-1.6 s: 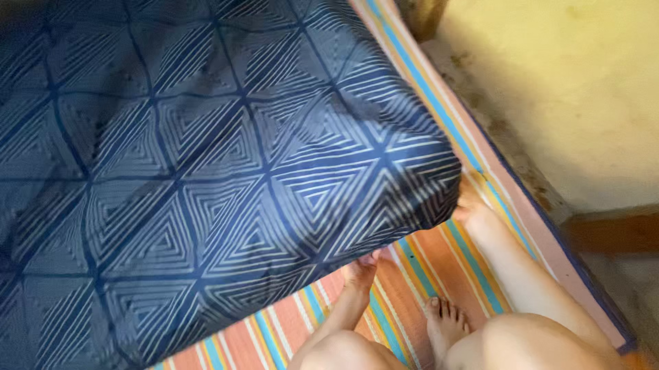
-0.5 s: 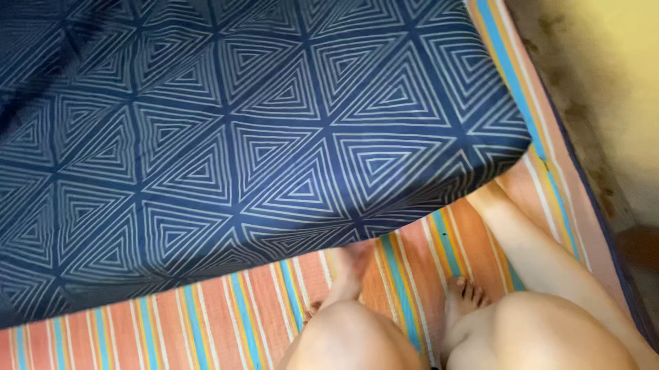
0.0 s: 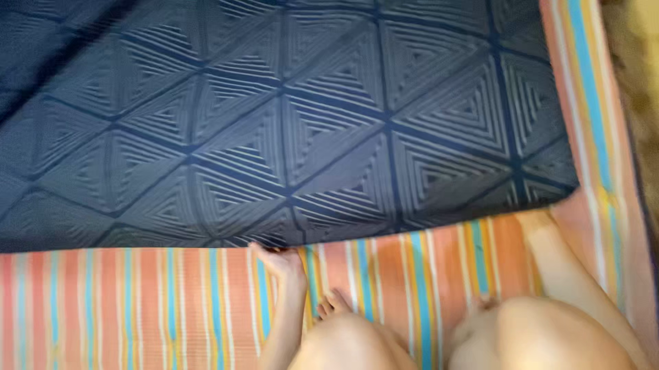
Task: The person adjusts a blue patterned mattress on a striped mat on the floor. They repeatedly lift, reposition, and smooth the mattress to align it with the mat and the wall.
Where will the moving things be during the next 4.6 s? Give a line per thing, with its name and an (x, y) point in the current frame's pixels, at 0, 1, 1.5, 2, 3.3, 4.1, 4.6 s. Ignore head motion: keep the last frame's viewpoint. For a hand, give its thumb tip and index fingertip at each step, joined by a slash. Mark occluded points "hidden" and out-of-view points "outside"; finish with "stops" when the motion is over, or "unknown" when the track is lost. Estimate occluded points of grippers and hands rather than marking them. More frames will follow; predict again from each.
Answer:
blue patterned mattress: (268, 113) (218, 53) (229, 57) (244, 55) (280, 36) outside outside
left hand: (255, 245)/(266, 235) (205, 233)/(197, 231) (184, 196)/(178, 202) (166, 202)/(191, 182) (191, 180)/(200, 162) (189, 124)/(221, 132) outside
right hand: (531, 158)/(516, 153) (528, 159)/(540, 167) (536, 180)/(541, 183) (462, 191)/(428, 213) (478, 182)/(471, 169) (603, 113)/(592, 117) unknown

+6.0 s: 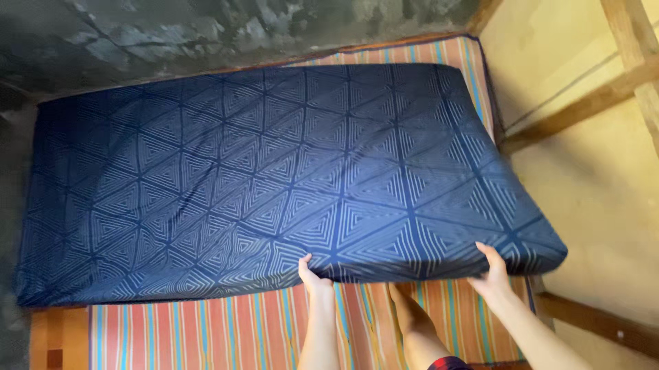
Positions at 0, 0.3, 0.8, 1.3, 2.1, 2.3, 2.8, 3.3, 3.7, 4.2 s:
blue patterned mattress: (273, 183) (283, 176) (283, 177) (267, 182) (262, 179) (265, 178) (279, 171) (263, 205) stops
left hand: (307, 254)/(312, 250) (307, 242)/(315, 240) (300, 241)/(308, 238) (295, 240)/(305, 236) (304, 237)/(317, 231) (305, 237)/(319, 231) (295, 235)/(307, 228) (339, 263)/(346, 263) (321, 261)/(329, 258) (275, 271)/(286, 267)
right hand: (479, 246)/(474, 244) (482, 229)/(478, 229) (487, 195)/(484, 189) (499, 187)/(491, 188) (507, 169)/(501, 167) (506, 171)/(498, 169) (496, 186)/(491, 184) (474, 269)/(474, 261) (515, 258)/(510, 253) (475, 320)/(470, 313)

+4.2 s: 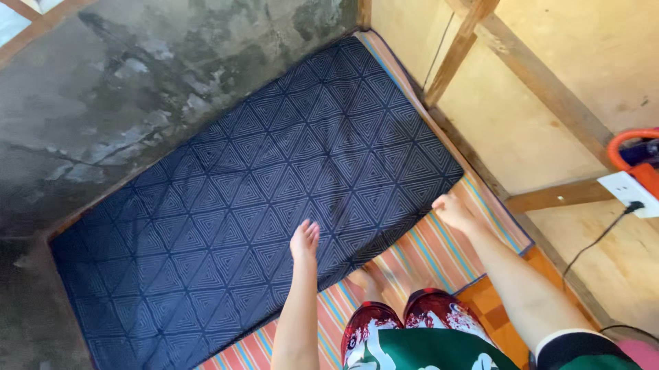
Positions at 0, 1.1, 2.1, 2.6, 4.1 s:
left hand: (302, 226)/(308, 222) outside outside outside outside
right hand: (438, 208)/(434, 205) (190, 352)/(197, 345) outside outside outside

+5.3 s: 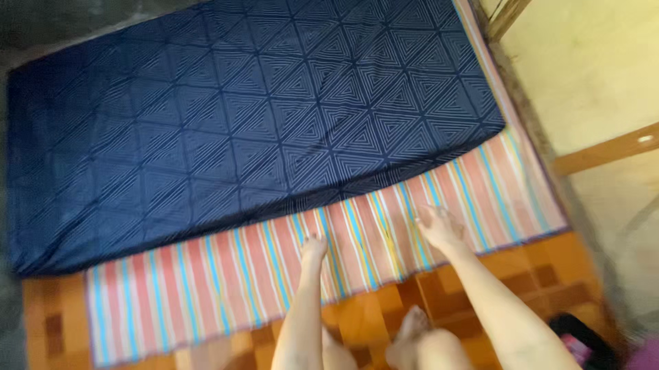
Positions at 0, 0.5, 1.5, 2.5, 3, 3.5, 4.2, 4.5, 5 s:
blue patterned mattress: (252, 118) (252, 118) (293, 117) (291, 133) (283, 135) (271, 83) stops
striped woven mat: (324, 242) (324, 242) (389, 222) (376, 231) (362, 238) (311, 270) (311, 270) (311, 270) (410, 201)
left hand: (323, 235)/(312, 233) (313, 215)/(295, 207) (298, 215)/(294, 208) (311, 218)/(301, 211) (311, 218)/(303, 209) (254, 255)/(235, 249) (237, 268)/(218, 269) (302, 234)/(292, 225) (403, 228)/(407, 213)
right hand: (416, 219)/(424, 202) (395, 201)/(411, 189) (382, 203)/(408, 190) (388, 203)/(411, 188) (388, 204)/(409, 190) (344, 229)/(355, 211) (385, 226)/(387, 211) (446, 212)/(457, 201) (513, 212)/(519, 218)

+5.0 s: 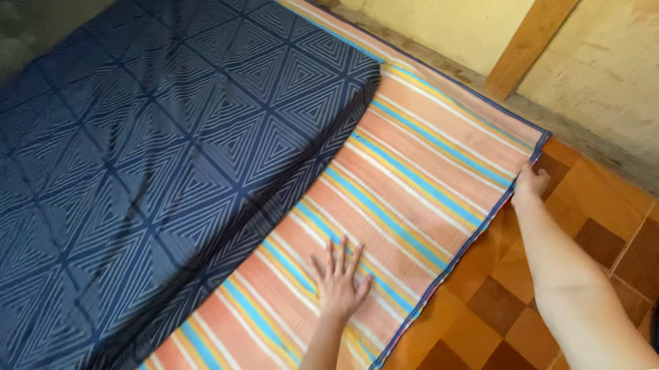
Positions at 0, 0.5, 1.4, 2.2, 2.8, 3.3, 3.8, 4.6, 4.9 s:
blue patterned mattress: (154, 170) (154, 170) (154, 170) (154, 170) (110, 215) (141, 201) (126, 207) (133, 184) (149, 187)
striped woven mat: (355, 221) (357, 192) (303, 291) stops
left hand: (372, 274)/(362, 243) (364, 266)/(354, 235) (259, 310)/(254, 291) outside/(96, 367) outside outside outside outside outside
right hand: (523, 155)/(536, 160) (520, 151)/(553, 138) (338, 239)/(332, 225) (191, 285)/(213, 278) (226, 243)/(259, 254) (255, 200)/(256, 205) (232, 196)/(223, 188) (227, 188)/(222, 184) (277, 225)/(280, 213)

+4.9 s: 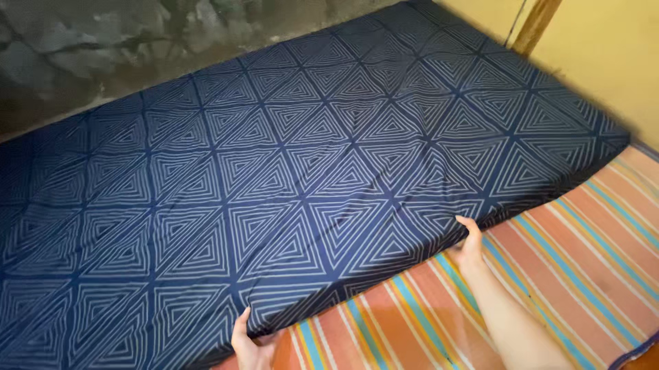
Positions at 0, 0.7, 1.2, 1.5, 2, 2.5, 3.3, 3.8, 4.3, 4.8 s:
blue patterned mattress: (283, 170) (295, 172) (290, 212) (241, 220) (241, 220) (241, 220) (241, 220) (241, 220) outside outside
left hand: (247, 309)/(259, 301) (230, 308)/(244, 306) (240, 347)/(249, 335) (253, 338)/(269, 354) outside outside outside outside outside outside
right hand: (461, 214)/(452, 209) (534, 177)/(510, 194) (504, 196)/(490, 196) (464, 241)/(465, 242) (332, 296)/(328, 306) (258, 357)/(254, 359) outside outside outside outside

